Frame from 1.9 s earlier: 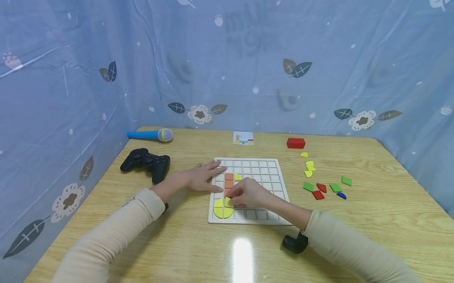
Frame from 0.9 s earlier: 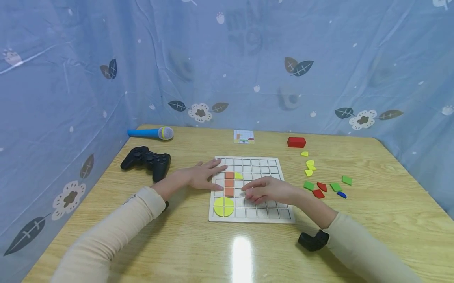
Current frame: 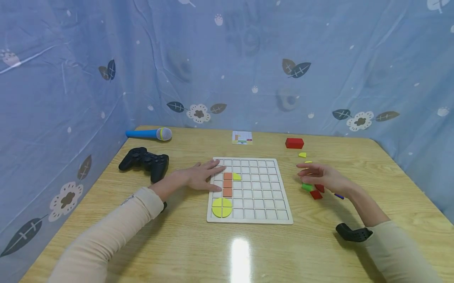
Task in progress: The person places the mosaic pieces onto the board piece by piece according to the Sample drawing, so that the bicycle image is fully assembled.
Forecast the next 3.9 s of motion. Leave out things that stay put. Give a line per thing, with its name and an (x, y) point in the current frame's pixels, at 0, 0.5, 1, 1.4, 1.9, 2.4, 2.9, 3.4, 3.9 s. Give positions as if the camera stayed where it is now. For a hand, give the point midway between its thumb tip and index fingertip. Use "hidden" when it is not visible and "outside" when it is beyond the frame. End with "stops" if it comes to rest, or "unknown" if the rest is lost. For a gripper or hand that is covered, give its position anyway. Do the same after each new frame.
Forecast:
green square tile: (308, 187) (306, 186) (306, 182) (301, 175) (284, 182) (262, 194) (247, 200) (240, 201) (238, 201)
right hand: (302, 174) (304, 182) (303, 181) (302, 174) (287, 181) (264, 193) (249, 199) (241, 199) (239, 199)

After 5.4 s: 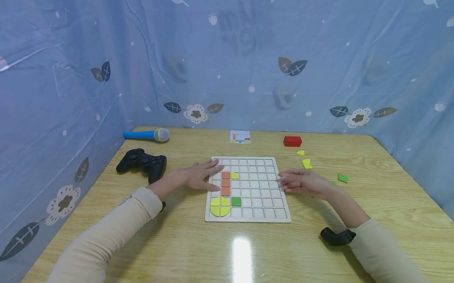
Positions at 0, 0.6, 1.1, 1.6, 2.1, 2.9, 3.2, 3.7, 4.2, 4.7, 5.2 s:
green square tile: (333, 183) (333, 183) (333, 183) (331, 185) (332, 181) (329, 180) (330, 176) (321, 176) (298, 183) (277, 192) (260, 199)
right hand: (284, 178) (319, 167) (334, 169) (331, 178) (331, 178) (327, 178) (328, 177) (323, 173) (301, 180) (281, 191) (262, 198)

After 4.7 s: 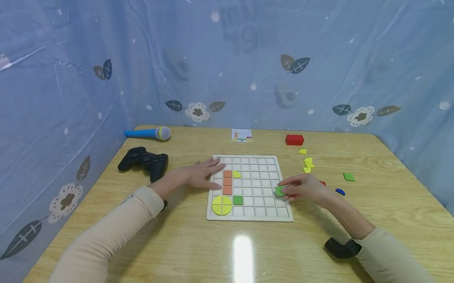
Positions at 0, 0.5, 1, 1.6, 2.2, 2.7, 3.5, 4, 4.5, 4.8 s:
green square tile: (279, 191) (261, 198) (250, 200) stops
right hand: (282, 190) (264, 197) (252, 198) (250, 198) (256, 191) (277, 180) (319, 163) (346, 160) (359, 160) (354, 160)

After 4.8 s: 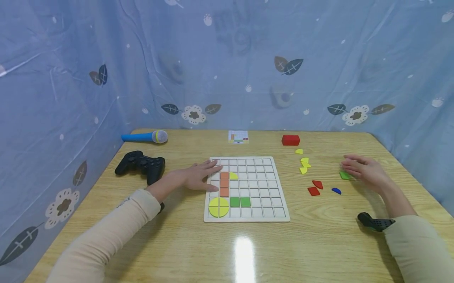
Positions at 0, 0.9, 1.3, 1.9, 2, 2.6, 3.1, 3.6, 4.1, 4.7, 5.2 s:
green square tile: (345, 175) (344, 175) (346, 174) (340, 173) (335, 172) (310, 180) (292, 185) (272, 192) (261, 198) (256, 201) (256, 201)
right hand: (349, 159) (347, 172) (345, 172) (341, 171) (339, 170) (313, 176) (295, 184) (276, 191) (264, 196) (261, 202) (262, 202)

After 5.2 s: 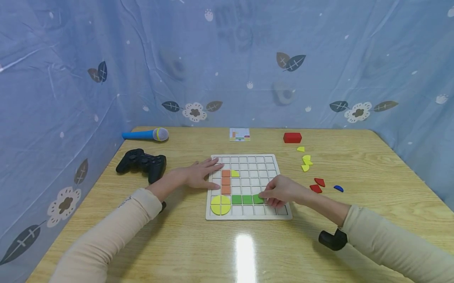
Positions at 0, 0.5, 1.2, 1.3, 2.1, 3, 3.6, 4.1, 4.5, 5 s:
blue semicircle tile: (339, 188) (339, 188) (339, 188) (339, 188) (339, 188) (334, 192) (334, 191) (331, 189) (321, 188) (303, 187)
right hand: (264, 200) (265, 199) (289, 185) (297, 179) (340, 172) (336, 188) (332, 190) (331, 191) (325, 187) (308, 187)

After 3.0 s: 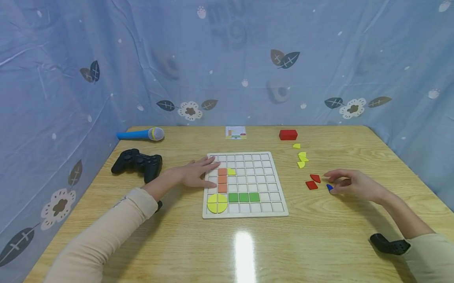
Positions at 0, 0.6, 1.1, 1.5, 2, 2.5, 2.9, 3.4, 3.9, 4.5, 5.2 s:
blue semicircle tile: (330, 188) (329, 187) (327, 185) (317, 184) (299, 184) (275, 195) (259, 205) (248, 209) (246, 207) stops
right hand: (332, 184) (327, 187) (327, 188) (320, 184) (304, 184) (279, 196) (264, 207) (251, 211) (249, 206) (249, 208) (257, 200)

